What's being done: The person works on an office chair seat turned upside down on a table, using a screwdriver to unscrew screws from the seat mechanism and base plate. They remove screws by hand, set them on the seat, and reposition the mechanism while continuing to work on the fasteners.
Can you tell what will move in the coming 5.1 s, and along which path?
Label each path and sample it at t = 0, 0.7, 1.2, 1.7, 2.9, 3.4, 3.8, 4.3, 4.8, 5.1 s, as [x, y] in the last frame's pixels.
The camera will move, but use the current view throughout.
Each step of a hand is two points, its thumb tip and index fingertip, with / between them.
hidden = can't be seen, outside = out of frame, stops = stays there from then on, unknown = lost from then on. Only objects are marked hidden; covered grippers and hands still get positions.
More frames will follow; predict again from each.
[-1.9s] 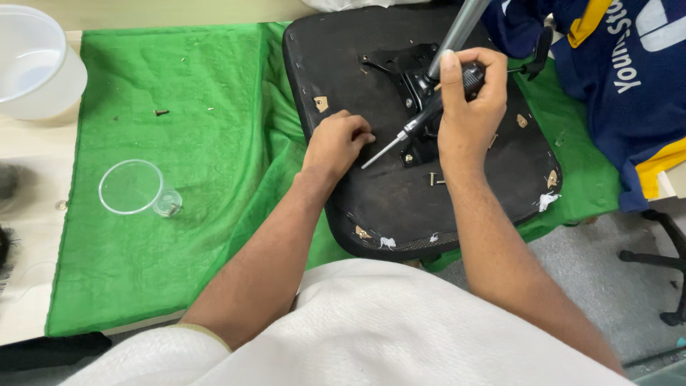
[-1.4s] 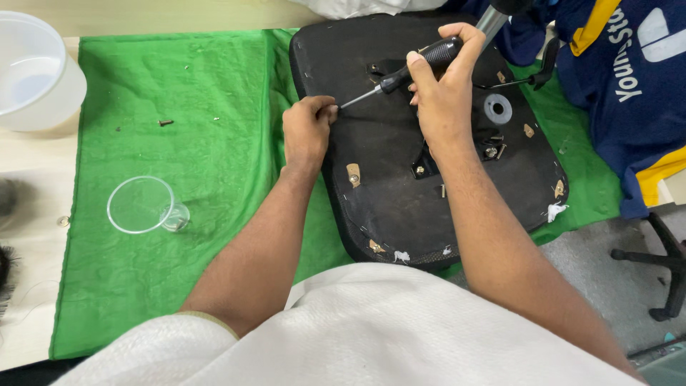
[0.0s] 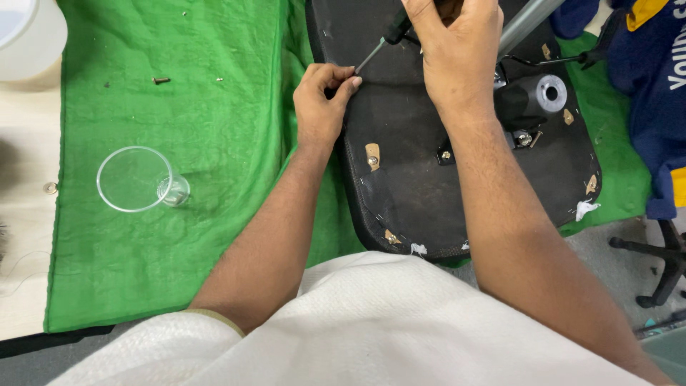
black-handled screwdriver: [399, 28] [401, 13] [409, 6] outside outside [409, 6] outside outside outside [406, 4]
left hand: [357, 81]/[350, 72] [355, 80]/[347, 75] [365, 85]/[359, 77] [367, 87]/[360, 77] [366, 89]/[362, 80] [370, 89]/[364, 82] [368, 90]/[362, 78] [370, 91]/[363, 83] [369, 89]/[363, 82] [378, 80]/[368, 63]
right hand: outside/[420, 10] outside outside outside outside outside outside outside outside outside

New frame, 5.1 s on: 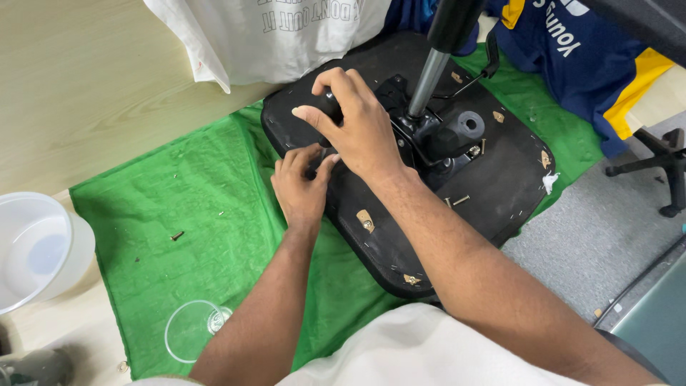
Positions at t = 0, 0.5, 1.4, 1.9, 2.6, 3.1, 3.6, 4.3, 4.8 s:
black-handled screwdriver: [327, 116] [336, 117] [339, 119] [333, 113] [335, 113] [326, 108] [339, 116] [343, 118] [335, 114]
left hand: [335, 160]/[320, 151] [343, 155]/[315, 137] [335, 152]/[328, 149] [332, 148]/[324, 149] [342, 148]/[325, 146] [329, 148]/[329, 146] [332, 151]/[326, 144] [328, 154]/[333, 144] [330, 152]/[328, 146]
right hand: [302, 111]/[322, 92] [313, 102]/[329, 93] [327, 112]/[315, 65] [318, 95]/[326, 68] [322, 105]/[332, 65] [318, 111]/[321, 62] [325, 105]/[332, 68] [326, 105]/[323, 70] [318, 103]/[322, 65]

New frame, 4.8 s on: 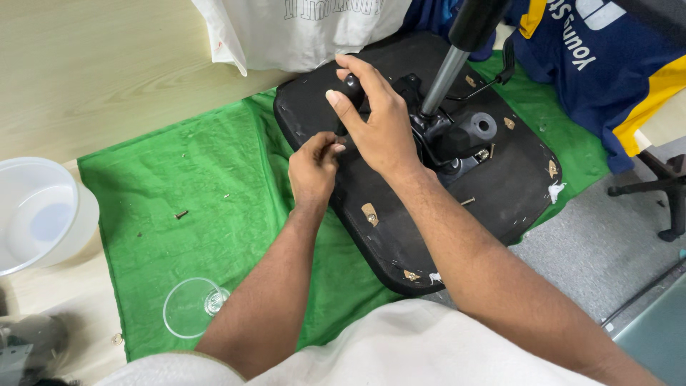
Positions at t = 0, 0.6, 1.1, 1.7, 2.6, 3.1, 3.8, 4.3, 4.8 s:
right hand: [331, 95]/[339, 57] [333, 88]/[348, 55] [343, 94]/[352, 53] [335, 91]/[341, 53] [336, 99]/[344, 47] [326, 102]/[340, 75] [330, 89]/[338, 68] [330, 107]/[351, 100] [335, 110]/[354, 88]

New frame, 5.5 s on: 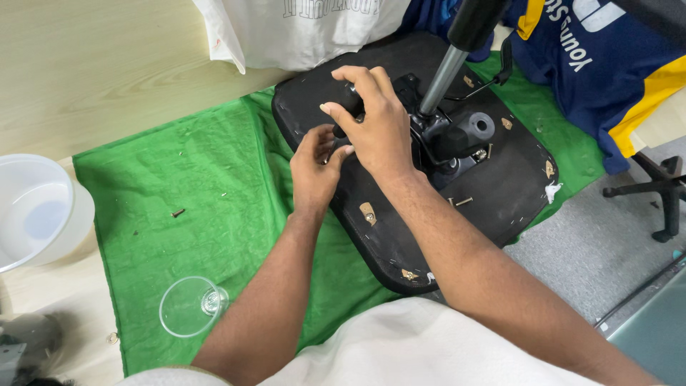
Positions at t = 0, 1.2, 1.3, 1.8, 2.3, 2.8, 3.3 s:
left hand: [350, 147]/[332, 129] [332, 163]/[328, 152] [331, 163]/[328, 153] [325, 165]/[327, 155] [328, 165]/[327, 154] [324, 164]/[323, 150] [323, 165]/[320, 152]
right hand: [329, 110]/[341, 80] [322, 106]/[340, 86] [324, 98]/[338, 72] [315, 102]/[338, 85] [312, 102]/[333, 81] [310, 94]/[329, 72] [324, 92]/[332, 67]

